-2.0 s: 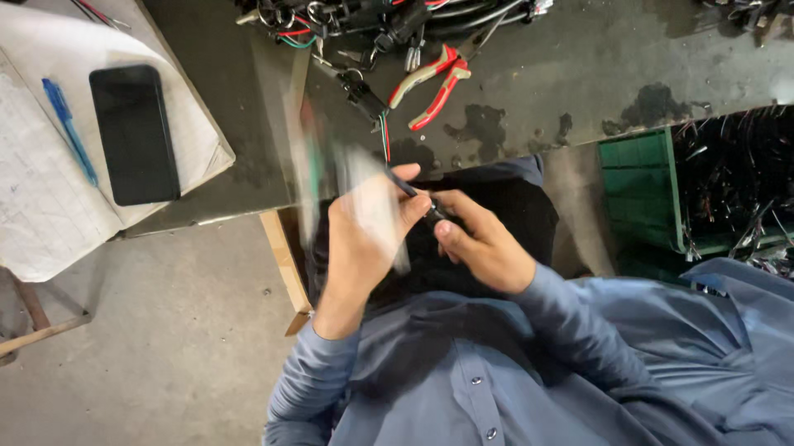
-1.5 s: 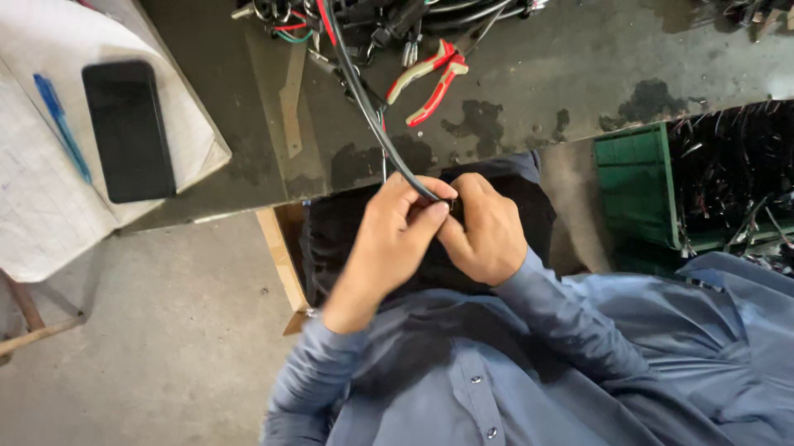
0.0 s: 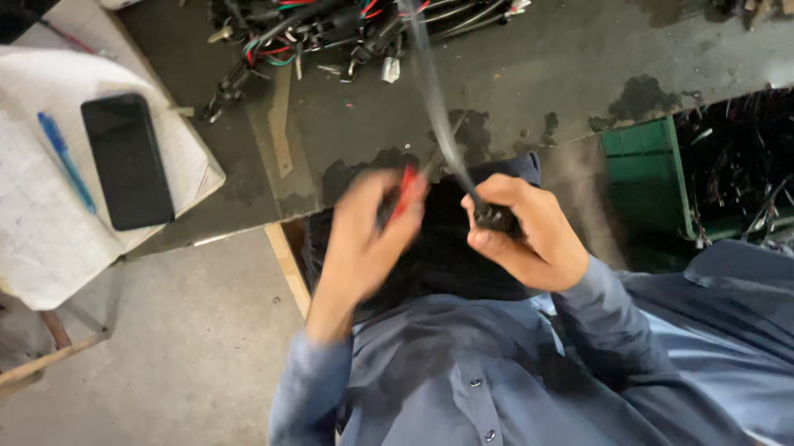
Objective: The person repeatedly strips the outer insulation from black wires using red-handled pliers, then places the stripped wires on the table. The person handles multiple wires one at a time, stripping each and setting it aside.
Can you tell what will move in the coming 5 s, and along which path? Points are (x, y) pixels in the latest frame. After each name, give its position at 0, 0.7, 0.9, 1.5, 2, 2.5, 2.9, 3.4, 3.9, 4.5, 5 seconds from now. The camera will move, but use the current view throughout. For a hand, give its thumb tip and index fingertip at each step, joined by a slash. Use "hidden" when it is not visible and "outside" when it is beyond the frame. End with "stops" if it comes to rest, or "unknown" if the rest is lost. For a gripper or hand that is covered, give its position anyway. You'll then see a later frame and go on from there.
red-handled needle-nose pliers: (412, 186) (419, 238) (419, 239) (422, 242) (418, 245) (384, 118) stops
black cable with ignition switch: (447, 142) (392, 146) (383, 145) (353, 198) (409, 168) hidden hidden hidden hidden hidden hidden
black cable with ignition switch: hidden hidden hidden hidden hidden hidden (450, 205) (331, 204) (343, 181) (338, 179) (350, 234)
left hand: (432, 213)/(419, 189) (426, 247)/(413, 232) (430, 244)/(415, 237) (426, 245)/(423, 215) (434, 248)/(415, 230) (295, 8)/outside (429, 242)/(431, 222) (340, 242)/(370, 245) (415, 244)/(409, 220) (415, 249)/(396, 230) (432, 249)/(434, 231)
right hand: (471, 230)/(473, 196) (446, 226)/(439, 199) (440, 225)/(432, 197) (455, 274)/(458, 253) (467, 241)/(471, 218) (482, 197)/(511, 154) (441, 210)/(423, 214) (417, 272)/(413, 253) (424, 256)/(420, 228) (419, 261)/(417, 226) (427, 253)/(434, 234)

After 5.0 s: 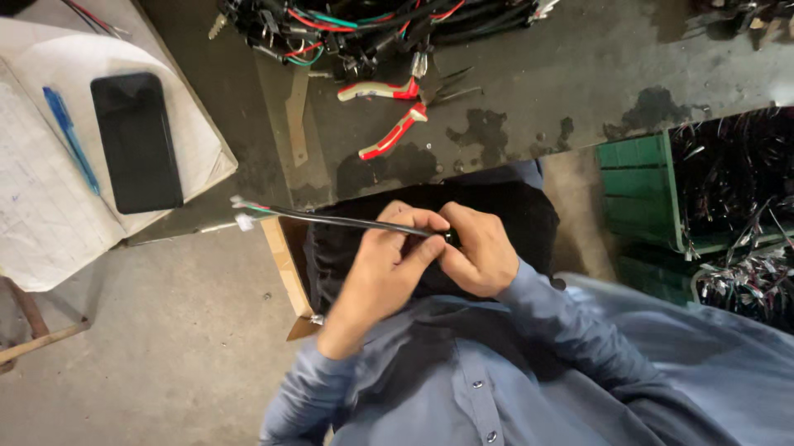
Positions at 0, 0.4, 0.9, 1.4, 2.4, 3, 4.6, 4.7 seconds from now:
red-handled needle-nose pliers: (409, 103) (409, 103) (400, 150) (457, 218) (424, 232) (437, 229) (360, 87) (360, 87)
black cable with ignition switch: (360, 223) (356, 216) (453, 108) (437, 116) (391, 142) (371, 206) hidden hidden
left hand: (443, 242)/(445, 224) (431, 243)/(435, 234) (410, 151)/(394, 143) (471, 221)/(463, 196) (426, 240)/(417, 225) (447, 226)/(441, 200) (394, 9)/outside unknown
right hand: (436, 246)/(443, 227) (443, 248)/(445, 249) (476, 197)/(476, 173) (497, 237)/(486, 191) (453, 214)/(452, 190) (472, 263)/(475, 241) unknown

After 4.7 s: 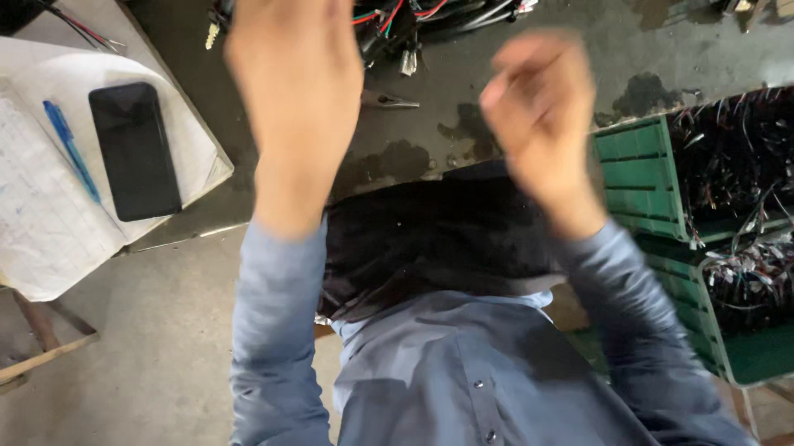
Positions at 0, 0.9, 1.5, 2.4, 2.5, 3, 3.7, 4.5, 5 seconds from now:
red-handled needle-nose pliers: (372, 99) (372, 99) (372, 99) (372, 99) (372, 99) (372, 99) (362, 172) (407, 219) (412, 219)
black cable with ignition switch: hidden (356, 202) (339, 185) (358, 199) (347, 182) (360, 201) (402, 114) (376, 129) (369, 119)
right hand: (493, 68)/(514, 44) (424, 260)/(413, 234) (426, 244)/(424, 214) (435, 247)/(437, 220) (437, 242)/(439, 218) (446, 250)/(445, 242) (451, 213)/(450, 184) (437, 207)/(434, 171) (444, 196)/(445, 167)

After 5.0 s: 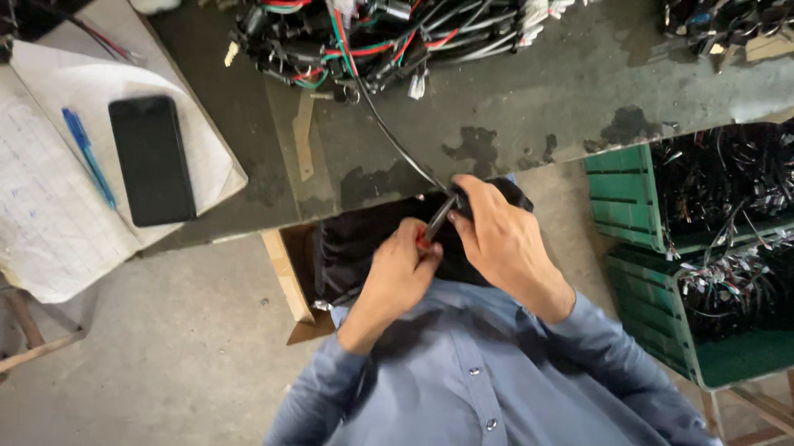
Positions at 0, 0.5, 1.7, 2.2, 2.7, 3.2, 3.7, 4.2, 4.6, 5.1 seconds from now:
red-handled needle-nose pliers: (428, 237) (443, 245) (377, 120) (374, 130) (377, 130) (399, 186) (403, 117) (407, 135) stops
black cable with ignition switch: (392, 139) (364, 230) hidden hidden hidden hidden hidden hidden hidden hidden
bunch of black cables with switches and keys: (387, 37) (387, 37) (387, 37) (397, 65) (405, 88) (412, 108) (409, 22) stops
left hand: (438, 245)/(425, 232) (452, 240)/(450, 215) (387, 154)/(344, 97) (384, 152)/(356, 114) (388, 150)/(360, 114) (405, 206)/(387, 174) (400, 138)/(385, 93) (437, 1)/outside (433, 25)/(448, 12) (392, 132)/(394, 120)
right hand: (461, 216)/(464, 188) (474, 287)/(478, 257) (448, 121)/(485, 14) unknown

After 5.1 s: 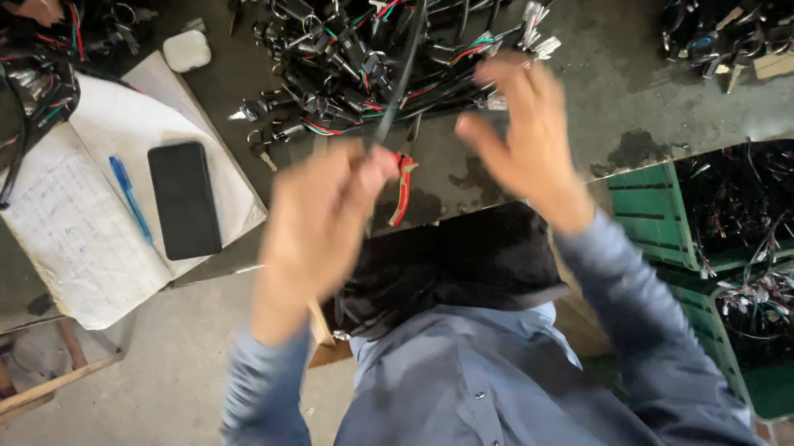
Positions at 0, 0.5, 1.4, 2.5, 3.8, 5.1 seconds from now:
red-handled needle-nose pliers: (402, 173) (402, 173) (402, 173) (402, 173) (415, 253) (413, 245)
black cable with ignition switch: (391, 111) (452, 230) (346, 206) (369, 225) (376, 182) (473, 82)
left hand: (366, 173)/(369, 162) (442, 248)/(438, 234) (406, 239)/(391, 217) (434, 260)/(436, 243) (425, 262)/(413, 253) (415, 248)/(403, 240)
right hand: (465, 132)/(479, 90) (491, 164)/(470, 177) (423, 254)/(419, 222) (436, 268)/(435, 249) (439, 240)/(435, 218) (543, 177)/(568, 151)

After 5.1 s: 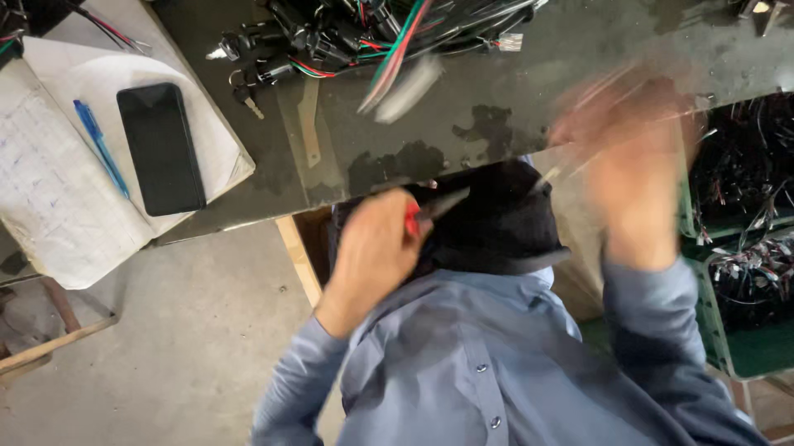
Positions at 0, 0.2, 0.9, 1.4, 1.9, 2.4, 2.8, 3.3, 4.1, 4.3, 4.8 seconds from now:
red-handled needle-nose pliers: (419, 217) (410, 129) (405, 124) stops
black cable with ignition switch: hidden hidden (478, 183) (379, 162) (334, 200) (449, 206) (357, 170) (326, 188) (326, 228) (340, 198) (487, 139)
left hand: (421, 220)/(408, 211) (406, 137)/(392, 109) (447, 226)/(441, 195) (378, 199)/(406, 220) (349, 251)/(386, 249) (434, 221)/(440, 236) (400, 223)/(398, 202) (417, 231)/(395, 204) (442, 245)/(445, 215) (429, 239)/(433, 211) (457, 188)/(419, 123)
right hand: (567, 145)/(599, 116) (635, 102)/(714, 71) (484, 181)/(453, 180) (425, 266)/(415, 228) (434, 258)/(407, 236) (560, 155)/(501, 174) (428, 245)/(428, 222) (422, 247)/(429, 214) (430, 241)/(429, 217) (436, 234)/(443, 214) (492, 217)/(487, 200)

